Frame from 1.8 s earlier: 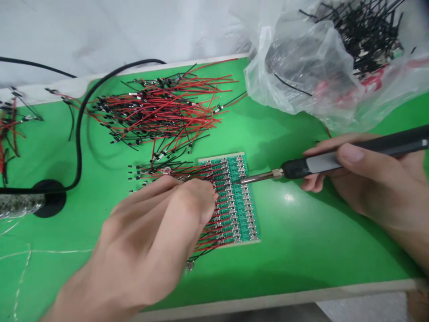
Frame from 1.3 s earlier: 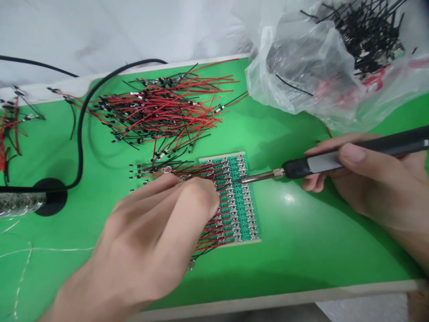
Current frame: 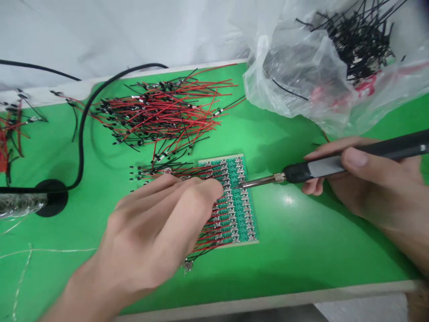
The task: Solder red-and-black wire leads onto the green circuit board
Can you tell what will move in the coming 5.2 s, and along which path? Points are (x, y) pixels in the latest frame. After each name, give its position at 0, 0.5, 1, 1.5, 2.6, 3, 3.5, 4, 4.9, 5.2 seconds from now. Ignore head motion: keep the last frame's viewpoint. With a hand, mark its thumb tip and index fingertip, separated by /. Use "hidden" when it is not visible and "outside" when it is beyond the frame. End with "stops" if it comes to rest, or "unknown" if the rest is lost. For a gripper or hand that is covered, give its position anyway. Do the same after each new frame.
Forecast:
black soldering iron: (339, 163) (377, 169) outside outside (385, 160) (363, 159) (353, 158) (351, 156) stops
left hand: (199, 203)/(216, 197) (199, 205)/(219, 192) (215, 210)/(223, 171) (280, 85)/(282, 85) (186, 191)/(210, 185) (198, 200)/(212, 191) (201, 205)/(213, 199) (204, 204)/(215, 197) stops
right hand: (340, 156)/(312, 157) (366, 164)/(335, 165) (392, 178)/(357, 181) (401, 170)/(362, 179) (355, 156)/(331, 161) (340, 153)/(317, 159) (335, 151)/(315, 156) stops

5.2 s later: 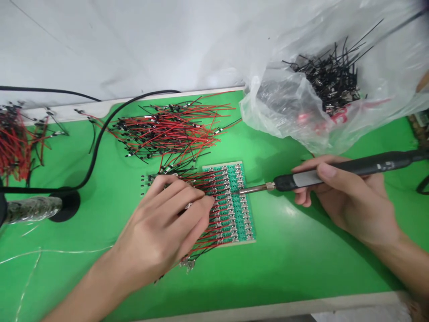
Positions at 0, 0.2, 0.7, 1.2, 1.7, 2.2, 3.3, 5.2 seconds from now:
black soldering iron: (325, 175) (326, 174) (324, 174) (324, 175) (324, 174) (323, 175) (349, 179) outside
left hand: (203, 211)/(214, 204) (204, 211)/(215, 203) (203, 212)/(215, 203) (204, 211)/(216, 204) (204, 212)/(215, 205) (205, 211)/(216, 204) (209, 208)/(212, 215) (320, 83)/(322, 93)
right hand: (315, 168)/(299, 172) (314, 168)/(299, 172) (314, 168)/(298, 172) (314, 168)/(299, 172) (316, 168)/(299, 172) (316, 167)/(299, 171) (333, 172)/(315, 176) (386, 255)/(348, 243)

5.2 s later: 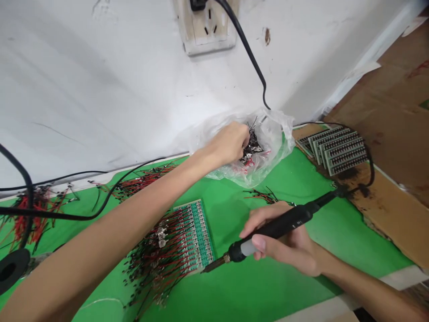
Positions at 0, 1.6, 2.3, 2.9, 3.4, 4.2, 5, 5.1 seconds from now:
black soldering iron: (275, 229) (270, 235) (271, 238) (268, 236) (266, 232) (266, 228) (266, 216) (265, 213)
bunch of black-wired metal components: hidden (249, 119) (201, 158) (212, 193) stops
left hand: (239, 148)/(246, 151) (241, 119)/(251, 120) (209, 151)/(218, 153) (207, 195)/(215, 190) (205, 197)/(210, 178) (212, 188)/(215, 176) (194, 187)/(205, 185) (190, 187)/(201, 187)
right hand: (252, 243)/(242, 242) (252, 244)/(243, 244) (253, 247)/(245, 247) (251, 245)/(244, 246) (249, 239)/(241, 240) (250, 236)/(243, 238) (252, 217)/(244, 218) (252, 214)/(244, 216)

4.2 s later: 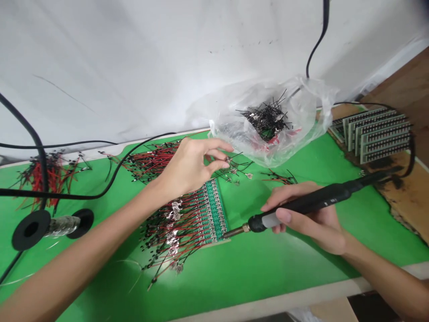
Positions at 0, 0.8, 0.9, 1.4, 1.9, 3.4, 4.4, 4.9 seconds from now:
black soldering iron: (296, 208) (295, 196) (293, 193) (293, 193) (292, 194) (269, 185) (265, 186) (264, 186)
small round component with black leads: hidden (216, 158) (212, 158) hidden hidden (173, 217) (177, 227) (177, 228)
left hand: (230, 165)/(234, 152) (213, 161)/(226, 160) (210, 161)/(222, 161) (218, 154)/(233, 156) (209, 159)/(238, 157) (186, 213)/(188, 199) (189, 220)/(191, 213) (190, 220)/(191, 215)
right hand: (276, 214)/(266, 216) (277, 196)/(267, 197) (278, 193)/(266, 195) (277, 193)/(267, 196) (277, 194)/(267, 197) (262, 184)/(254, 186) stops

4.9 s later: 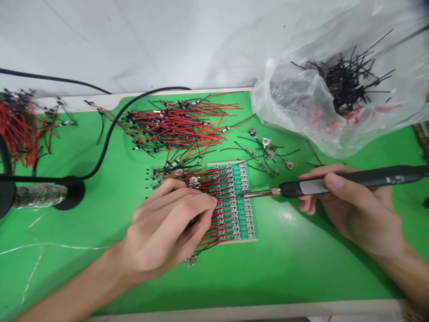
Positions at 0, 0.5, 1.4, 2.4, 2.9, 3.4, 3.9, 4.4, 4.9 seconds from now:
black soldering iron: (332, 183) (332, 184) (334, 184) (332, 184) (331, 184) (338, 185) (339, 185) stops

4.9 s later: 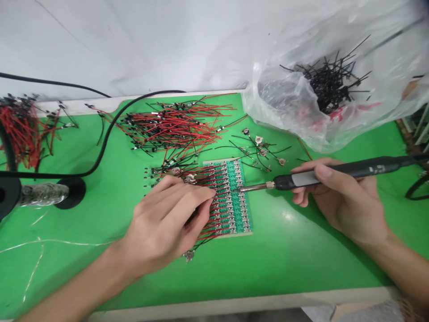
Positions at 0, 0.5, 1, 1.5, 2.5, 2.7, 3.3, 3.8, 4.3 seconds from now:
black soldering iron: (325, 175) (341, 180) (361, 193) (360, 194) (349, 191) (345, 189) (337, 185) (339, 184) (332, 182)
small round component with black leads: hidden hidden (255, 138) (269, 123) (173, 125) (178, 142) (179, 183) (182, 189) hidden
small round component with black leads: (193, 216) (186, 187) hidden hidden hidden hidden hidden hidden hidden
left hand: (206, 204)/(215, 198) (202, 191)/(207, 182) (249, 153)/(254, 161) (273, 137)/(269, 128) (197, 149)/(184, 161) (202, 165)/(185, 172) (207, 189)/(202, 186) (207, 199)/(203, 194) (196, 206)/(216, 195)
right hand: (310, 169)/(297, 173) (324, 172)/(307, 178) (343, 188)/(319, 192) (340, 187)/(318, 192) (332, 186)/(310, 190) (327, 183)/(305, 187) (317, 179)/(303, 185) (321, 178)/(305, 185) (316, 175)/(302, 180)

